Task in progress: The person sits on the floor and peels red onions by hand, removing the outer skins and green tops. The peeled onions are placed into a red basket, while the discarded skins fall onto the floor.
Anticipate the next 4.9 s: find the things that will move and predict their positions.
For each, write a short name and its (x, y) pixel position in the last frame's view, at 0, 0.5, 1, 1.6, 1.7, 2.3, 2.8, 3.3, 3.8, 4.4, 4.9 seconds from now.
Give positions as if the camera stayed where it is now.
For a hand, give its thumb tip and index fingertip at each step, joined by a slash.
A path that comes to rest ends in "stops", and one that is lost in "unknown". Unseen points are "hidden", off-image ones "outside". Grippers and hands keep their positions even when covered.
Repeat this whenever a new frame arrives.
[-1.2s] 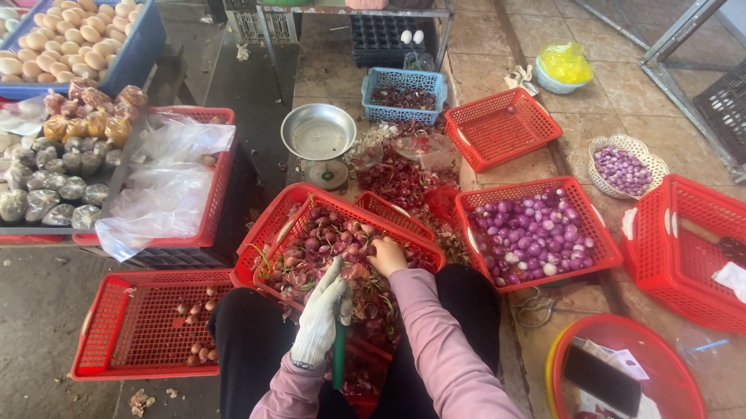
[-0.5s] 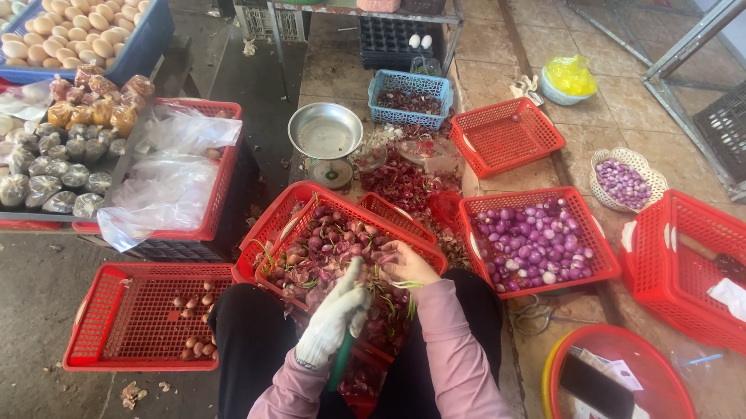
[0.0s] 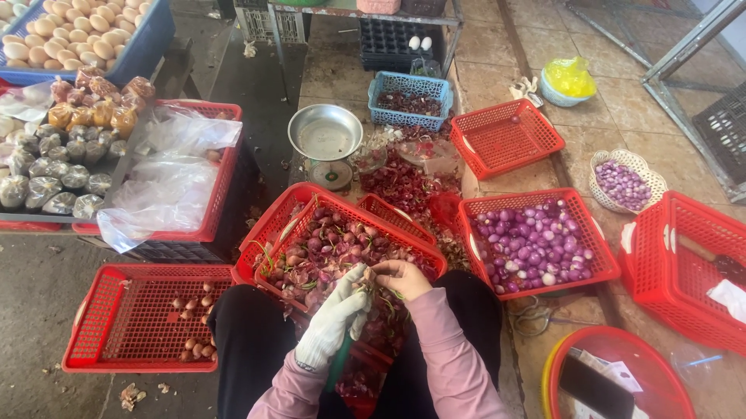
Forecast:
left hand: (364, 294)/(367, 266) (367, 290)/(367, 280) (359, 286)/(348, 272) (361, 289)/(350, 258) (362, 288)/(358, 261) (357, 284)/(359, 261) (357, 287)/(353, 259) (349, 278)/(353, 274) (346, 280)/(340, 263) (344, 282)/(335, 259) (362, 287)/(355, 256)
right hand: (373, 279)/(370, 268) (372, 283)/(371, 276) (367, 271)/(365, 257) (370, 270)/(370, 256) (370, 271)/(372, 255) (372, 268)/(372, 255) (368, 271)/(369, 261) (359, 276)/(358, 267) (456, 236)/(454, 228) (375, 233)/(366, 232) (370, 271)/(357, 255)

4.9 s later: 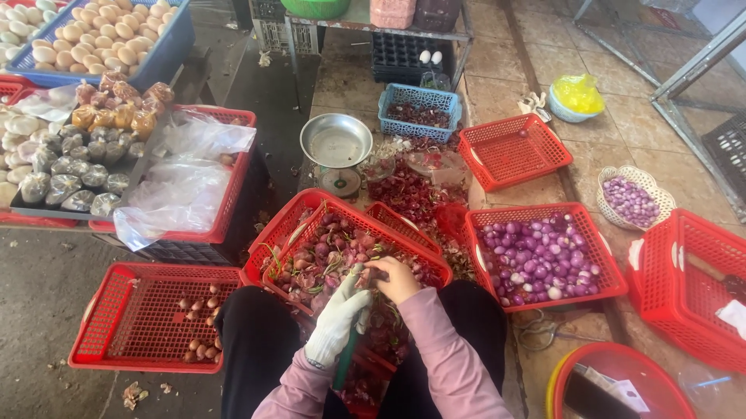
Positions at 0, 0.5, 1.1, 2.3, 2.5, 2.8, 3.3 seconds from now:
left hand: (370, 295)/(363, 265) (362, 285)/(360, 278) (374, 297)/(369, 271) (373, 299)/(370, 269) (377, 300)/(372, 276) (353, 284)/(357, 264) (361, 289)/(363, 264)
right hand: (377, 280)/(365, 264) (371, 286)/(366, 269) (376, 275)/(376, 267) (376, 286)/(381, 271) (383, 280)/(384, 273) (376, 278)/(373, 263) (374, 279)/(370, 262)

